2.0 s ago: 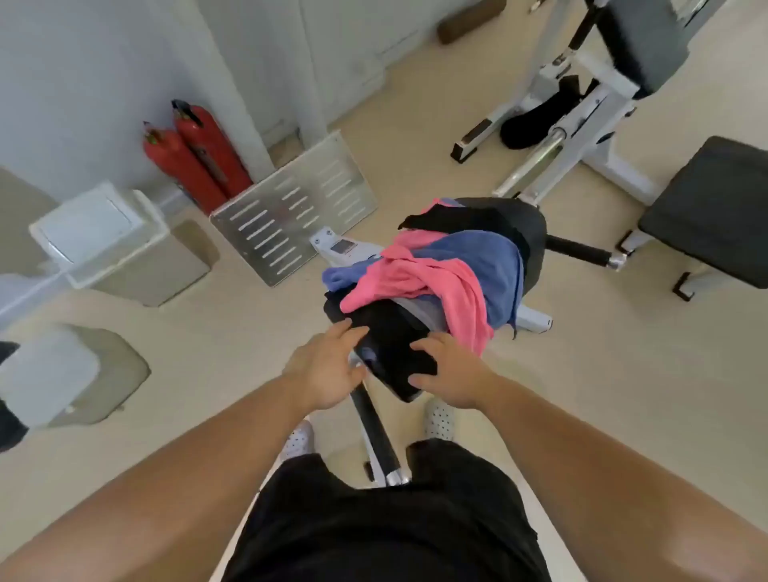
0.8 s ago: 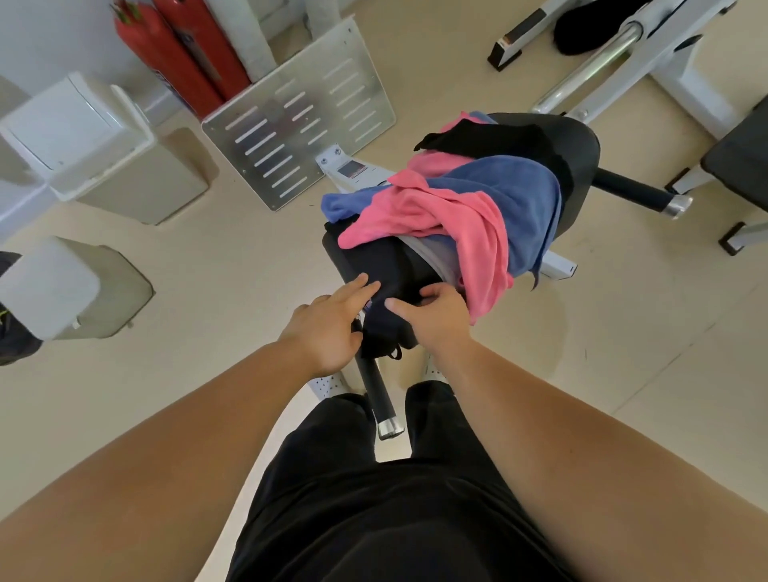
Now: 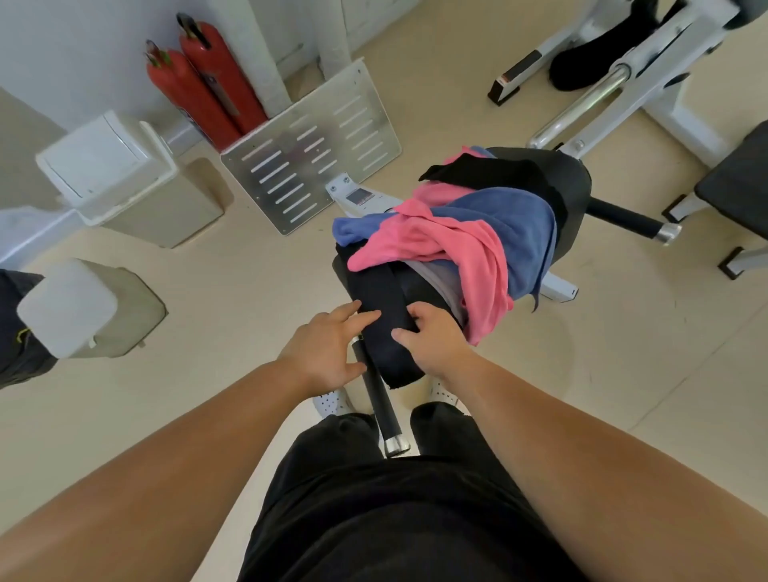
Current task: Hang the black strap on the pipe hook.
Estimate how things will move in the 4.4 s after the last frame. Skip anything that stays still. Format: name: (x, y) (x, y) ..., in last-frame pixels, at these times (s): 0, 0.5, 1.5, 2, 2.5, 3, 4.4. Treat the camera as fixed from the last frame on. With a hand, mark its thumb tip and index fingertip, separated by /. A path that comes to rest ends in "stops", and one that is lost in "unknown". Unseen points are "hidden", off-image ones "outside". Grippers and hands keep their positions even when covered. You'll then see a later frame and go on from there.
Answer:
black strap: (384, 318) (317, 312) (489, 190) (399, 252) (406, 248) (406, 250) (391, 241)
black strap: (498, 175) (498, 175) (507, 175) (503, 185) (522, 193) (529, 200) (448, 237)
left hand: (364, 363)/(376, 306) (323, 345)/(323, 242) (482, 186)/(475, 199) (487, 235)/(483, 231) (496, 243)/(497, 235) (489, 250)/(495, 243) (448, 246)/(452, 253)
right hand: (391, 331)/(396, 321) (307, 291)/(299, 267) (577, 211)/(568, 214) (566, 233)/(582, 235) (596, 226)/(594, 222) (609, 216)/(613, 220) (499, 201)/(488, 219)

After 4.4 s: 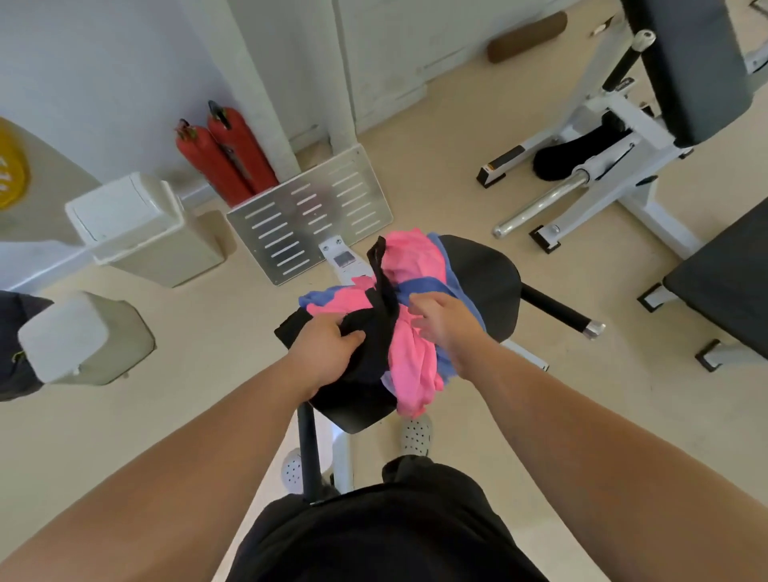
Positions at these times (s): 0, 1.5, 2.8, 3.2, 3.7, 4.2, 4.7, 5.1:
black strap: (310, 324) (202, 354) (126, 425) (140, 397) outside outside outside outside
black strap: (379, 318) (251, 295) (211, 384) (156, 377) outside outside outside outside
left hand: (360, 332)/(365, 338) (195, 318)/(212, 318) (107, 358)/(134, 368) (84, 335)/(114, 325) outside outside outside outside
right hand: (405, 299)/(404, 310) (291, 223)/(296, 202) (255, 340)/(218, 339) (178, 333)/(185, 340) outside outside outside outside

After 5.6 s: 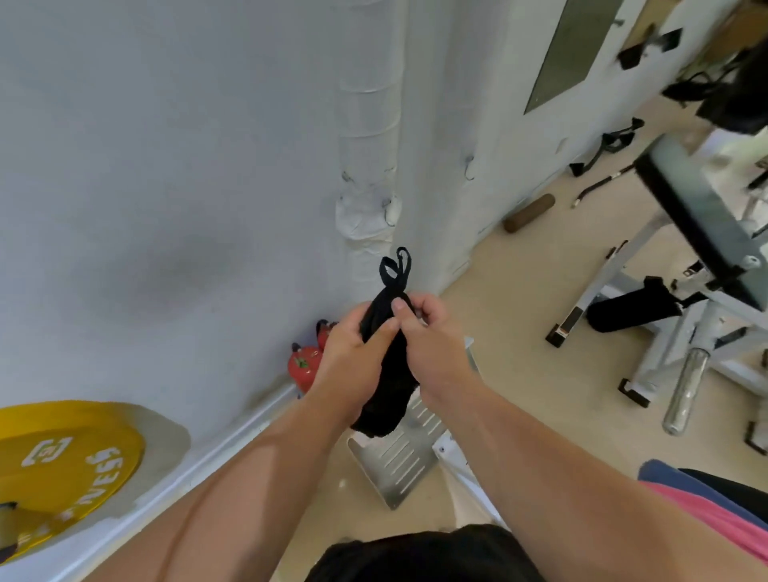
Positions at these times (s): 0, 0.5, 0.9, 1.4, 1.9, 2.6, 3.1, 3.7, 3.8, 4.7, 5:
black strap: (386, 366) (403, 327) (434, 295) (443, 294) (461, 286) (468, 263) (436, 253) (447, 255) (447, 257) (438, 252) (435, 252)
black strap: (396, 366) (411, 323) (445, 298) (450, 292) (470, 284) (477, 265) (444, 254) (452, 256) (452, 257) (444, 254) (441, 253)
left hand: (396, 317)/(405, 311) (426, 253)/(438, 260) (473, 223)/(475, 236) (490, 223)/(500, 204) (504, 216)/(517, 205) (500, 184)/(504, 192) (464, 179)/(465, 187) (464, 181)/(465, 187) (470, 190)/(464, 189) (453, 212)/(457, 208) (449, 213)/(449, 211)
right hand: (395, 303)/(391, 308) (453, 231)/(450, 241) (501, 205)/(493, 206) (510, 197)/(510, 199) (514, 195)/(527, 191) (505, 193)/(506, 196) (480, 180)/(477, 185) (467, 182)/(468, 187) (468, 186)/(468, 192) (460, 205)/(460, 211) (460, 223)/(461, 223)

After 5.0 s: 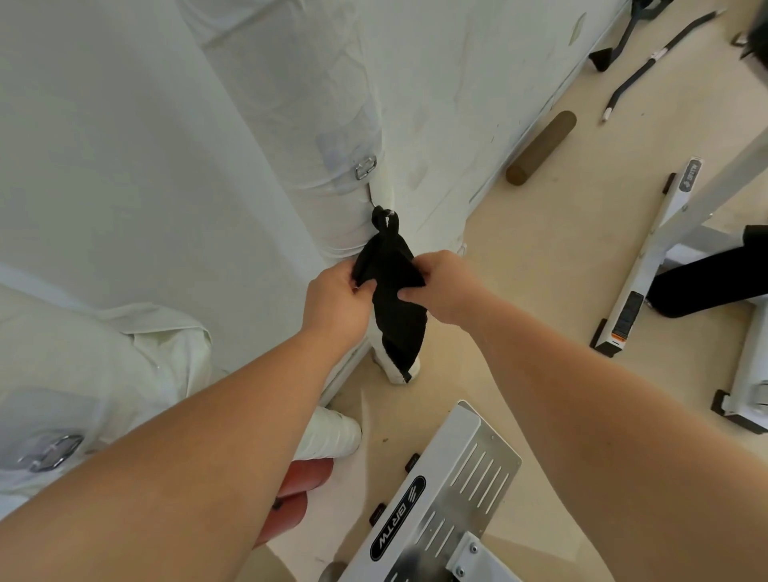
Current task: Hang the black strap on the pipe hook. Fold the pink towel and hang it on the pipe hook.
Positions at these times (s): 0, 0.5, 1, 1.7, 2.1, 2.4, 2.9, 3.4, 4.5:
black strap: (400, 298) (389, 295) (398, 298) (396, 278) (404, 292) stops
left hand: (369, 278)/(373, 267) (346, 278)/(352, 279) (344, 278)/(349, 279) (361, 299)/(363, 285) (325, 405)/(324, 356) outside unknown
right hand: (402, 288)/(405, 283) (450, 298)/(432, 301) (427, 290)/(418, 286) (403, 305)/(391, 278) (446, 395)/(432, 358) outside unknown

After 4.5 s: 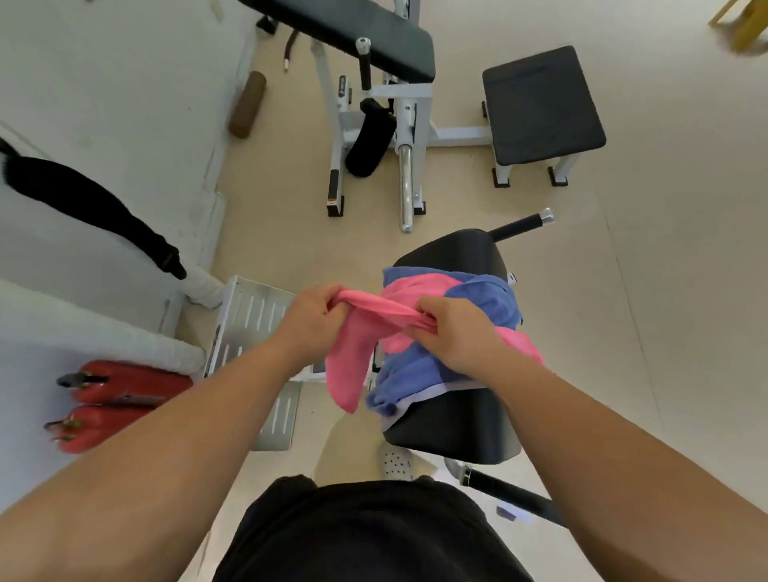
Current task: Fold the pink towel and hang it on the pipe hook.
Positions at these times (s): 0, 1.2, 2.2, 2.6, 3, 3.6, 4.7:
pink towel: (374, 326) outside outside outside outside outside outside
left hand: (348, 301)/(359, 312) outside outside outside outside outside outside
right hand: (409, 323)/(428, 331) (68, 454)/(44, 464) outside outside outside outside outside

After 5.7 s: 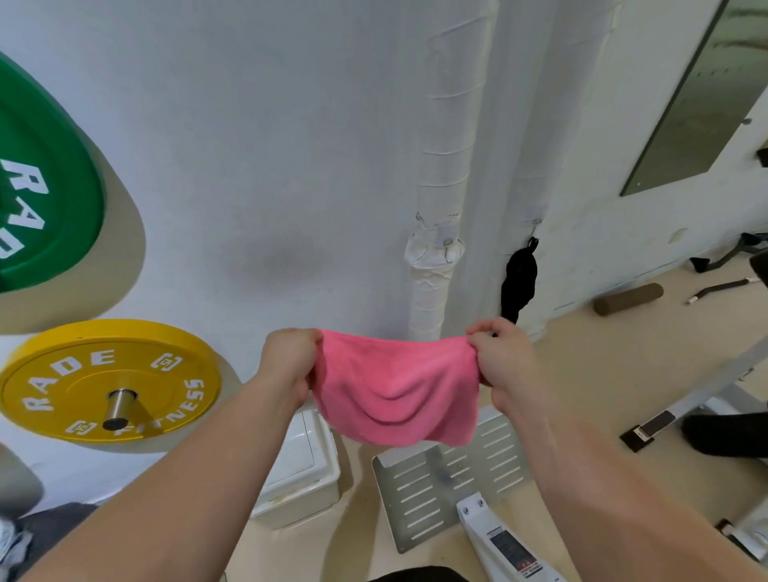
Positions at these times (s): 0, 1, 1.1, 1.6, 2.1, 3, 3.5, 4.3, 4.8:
pink towel: (397, 388) (408, 428) (411, 431) (415, 421) (403, 377) (434, 359) (418, 361) (430, 346) (438, 346)
left hand: (321, 342)/(322, 334) (408, 343)/(419, 346) (412, 359)/(417, 351) (408, 370)/(413, 369) (374, 321)/(385, 316) (402, 376)/(400, 321) (391, 341)/(391, 304) (404, 302)/(410, 301) (412, 346)/(400, 308)
right hand: (472, 344)/(462, 335) (396, 353)/(416, 351) (396, 360)/(423, 352) (415, 365)/(434, 373) (442, 328)/(433, 324) (458, 334)/(452, 326) (452, 346)/(446, 319) (447, 348)/(455, 316) (461, 352)/(464, 314)

